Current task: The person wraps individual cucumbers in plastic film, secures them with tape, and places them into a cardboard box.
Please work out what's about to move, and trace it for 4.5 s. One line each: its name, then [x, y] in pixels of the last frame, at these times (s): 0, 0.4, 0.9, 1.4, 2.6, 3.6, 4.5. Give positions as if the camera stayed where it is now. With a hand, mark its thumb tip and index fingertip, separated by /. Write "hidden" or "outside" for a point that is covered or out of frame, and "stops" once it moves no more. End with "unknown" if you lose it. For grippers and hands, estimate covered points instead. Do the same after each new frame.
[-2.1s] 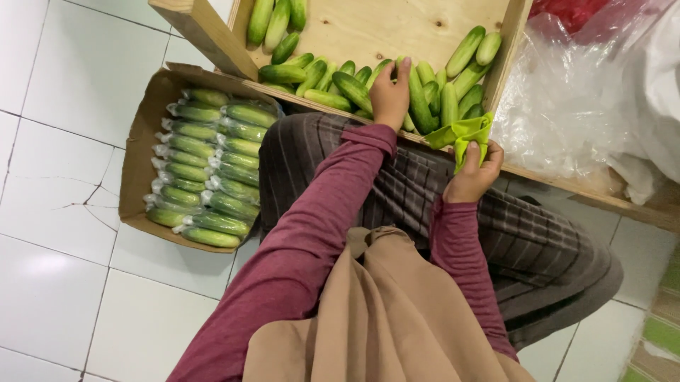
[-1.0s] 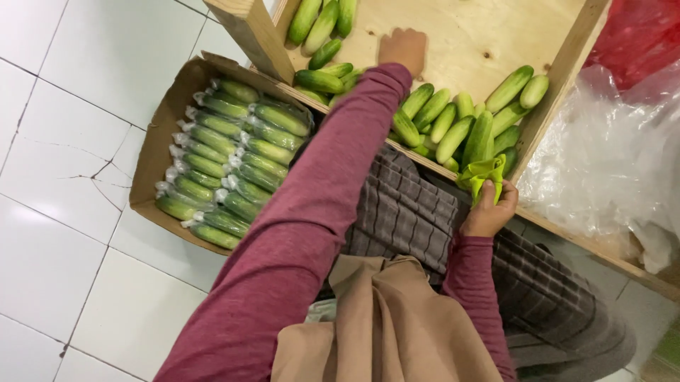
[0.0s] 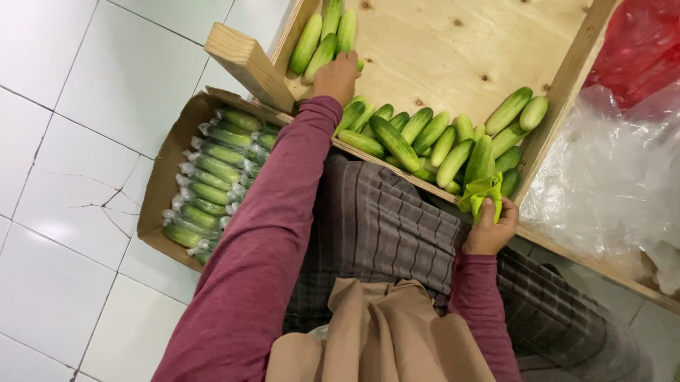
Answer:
small green cucumber: [352, 66] [485, 151] hidden hidden hidden hidden [467, 204]
lime green cloth: [481, 194] [502, 207] [461, 205] [445, 204] [452, 197] [448, 201] [459, 212]
left hand: [356, 72]/[352, 65] [502, 125]/[494, 126] [454, 171]/[459, 177] [446, 159]/[451, 160] [448, 167]/[458, 166] [455, 163]/[451, 157] [468, 176]/[469, 170]
right hand: [491, 201]/[497, 199] [516, 219]/[536, 209] [457, 213]/[467, 192] [440, 214]/[451, 193] [454, 202]/[469, 182] [448, 207]/[465, 187] [472, 205]/[492, 184]

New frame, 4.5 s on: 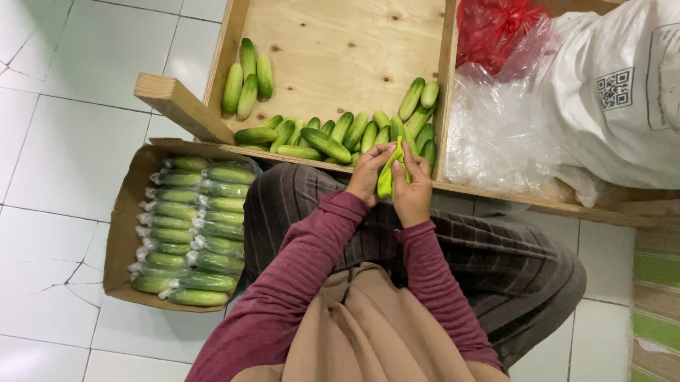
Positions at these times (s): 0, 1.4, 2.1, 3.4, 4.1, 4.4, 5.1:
small green cucumber: [394, 164] hidden hidden [387, 159] [383, 153] [381, 151] hidden
lime green cloth: [390, 173] [389, 165] [393, 168] [391, 178] [410, 176] [386, 191] [413, 168]
left hand: [393, 146]/[394, 143] [382, 149]/[389, 145] [389, 150]/[397, 146] [385, 140]/[404, 140] [407, 157]/[420, 155] [392, 141]/[381, 137] [405, 150]/[413, 155]
right hand: [398, 163]/[407, 141] [387, 168]/[401, 144] [395, 165]/[403, 145] [397, 164]/[393, 160] [424, 165]/[411, 165] [389, 183]/[386, 187] [422, 160]/[407, 157]

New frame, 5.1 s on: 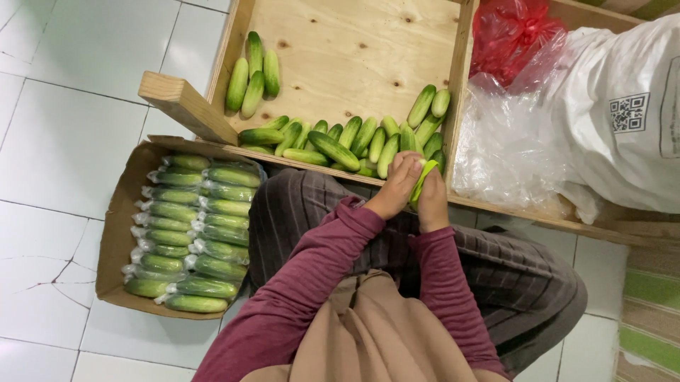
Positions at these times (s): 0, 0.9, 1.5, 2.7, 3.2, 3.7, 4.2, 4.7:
small green cucumber: hidden hidden hidden [399, 168] [418, 176] [409, 168] [399, 170] [390, 172]
lime green cloth: [423, 179] [417, 177] [426, 194] [402, 199] [416, 202] [410, 202] [418, 183] [394, 206]
left hand: [417, 163]/[425, 167] [411, 156]/[427, 157] [429, 175]/[435, 173] [394, 153]/[402, 146] [415, 165]/[423, 154] [422, 161]/[416, 151] [414, 160]/[424, 159] [377, 153]/[392, 153]
right hand: [433, 172]/[417, 167] [427, 166]/[411, 170] [438, 177]/[422, 183] [409, 186]/[402, 190] [431, 186]/[421, 184] [425, 188]/[411, 194] [434, 168]/[419, 169] [398, 190]/[394, 196]

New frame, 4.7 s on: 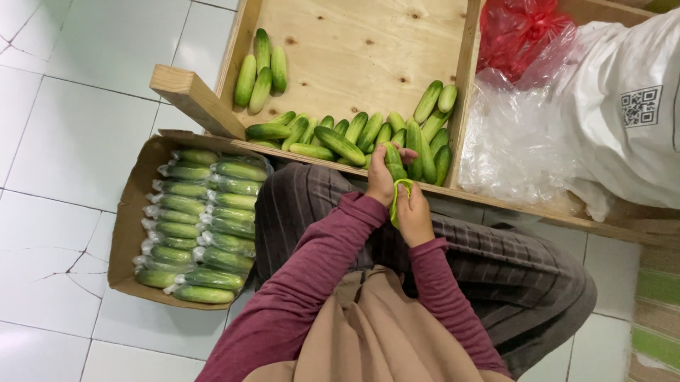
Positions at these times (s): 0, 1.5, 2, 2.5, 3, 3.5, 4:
small green cucumber: [395, 166] [418, 172] [403, 158] [411, 167] [406, 164] [401, 162] [397, 160]
lime green cloth: [399, 199] [428, 173] [415, 185] [410, 172] [415, 171] [415, 173] [396, 189]
left hand: [383, 146]/[398, 146] [418, 157]/[432, 144] [397, 136]/[410, 127] [407, 151]/[418, 142] [406, 152]/[415, 150] [414, 158]/[420, 150] [391, 144]/[400, 136]
right hand: [403, 184]/[399, 190] [441, 157]/[427, 157] [438, 175]/[419, 158] [418, 157]/[428, 141] [425, 156]/[426, 158] [420, 162]/[419, 154] [400, 182]/[401, 166]

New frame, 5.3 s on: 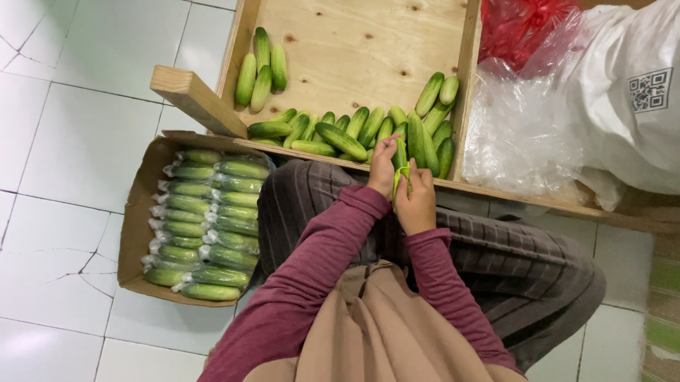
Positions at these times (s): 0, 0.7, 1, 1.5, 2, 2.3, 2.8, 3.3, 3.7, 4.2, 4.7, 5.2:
small green cucumber: [399, 157] [405, 155] [397, 152] [413, 171] [411, 161] [410, 159] [406, 156] [404, 153] [374, 156] [490, 201] stops
lime green cloth: [401, 183] [404, 184] [401, 196] [417, 179] [414, 179] [406, 185] [409, 183] [402, 187] [414, 159] [418, 164] stops
left hand: [390, 140]/[394, 137] [397, 146]/[404, 140] [390, 139]/[394, 132] [415, 157]/[421, 150] [417, 150]/[419, 139] [410, 150]/[405, 137] [411, 143]/[421, 141] [398, 141]/[412, 139] [363, 136]/[361, 134] [498, 155]/[497, 161] [517, 141]/[526, 130] [512, 157]/[511, 143]
right hand: [404, 178]/[413, 159] [413, 161]/[405, 170] [402, 175]/[404, 164] [431, 154]/[421, 167] [428, 159]/[419, 175] [420, 163]/[408, 163] [423, 160]/[413, 168] [413, 165]/[396, 164] [425, 147]/[440, 144] [487, 203]/[484, 195] [496, 196]/[490, 192] [494, 195]/[487, 191]

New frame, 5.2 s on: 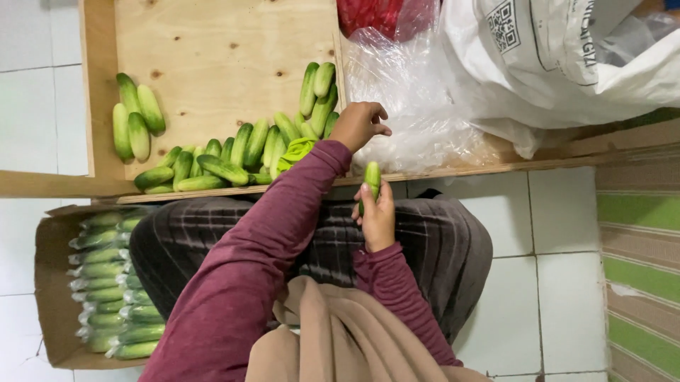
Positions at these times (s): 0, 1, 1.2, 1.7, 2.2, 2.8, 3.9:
small green cucumber: [370, 185] [334, 187] [317, 180] [300, 166] [270, 181] [218, 241] [202, 224]
small clear plastic bag: [385, 125] [305, 170] [283, 157] [255, 163] [236, 189] [236, 205] [205, 222]
left hand: [390, 134]/[385, 119] [292, 164]/[300, 156] [250, 173]/[270, 164] [233, 192]/[220, 164] [225, 188]/[217, 183] [222, 195]/[214, 195] [222, 212]/[220, 201]
right hand: [368, 185]/[368, 179] [309, 185]/[329, 172] [292, 182]/[306, 171] [273, 172]/[292, 163] [259, 177]/[260, 170] [217, 245]/[220, 234] [203, 214]/[196, 215]

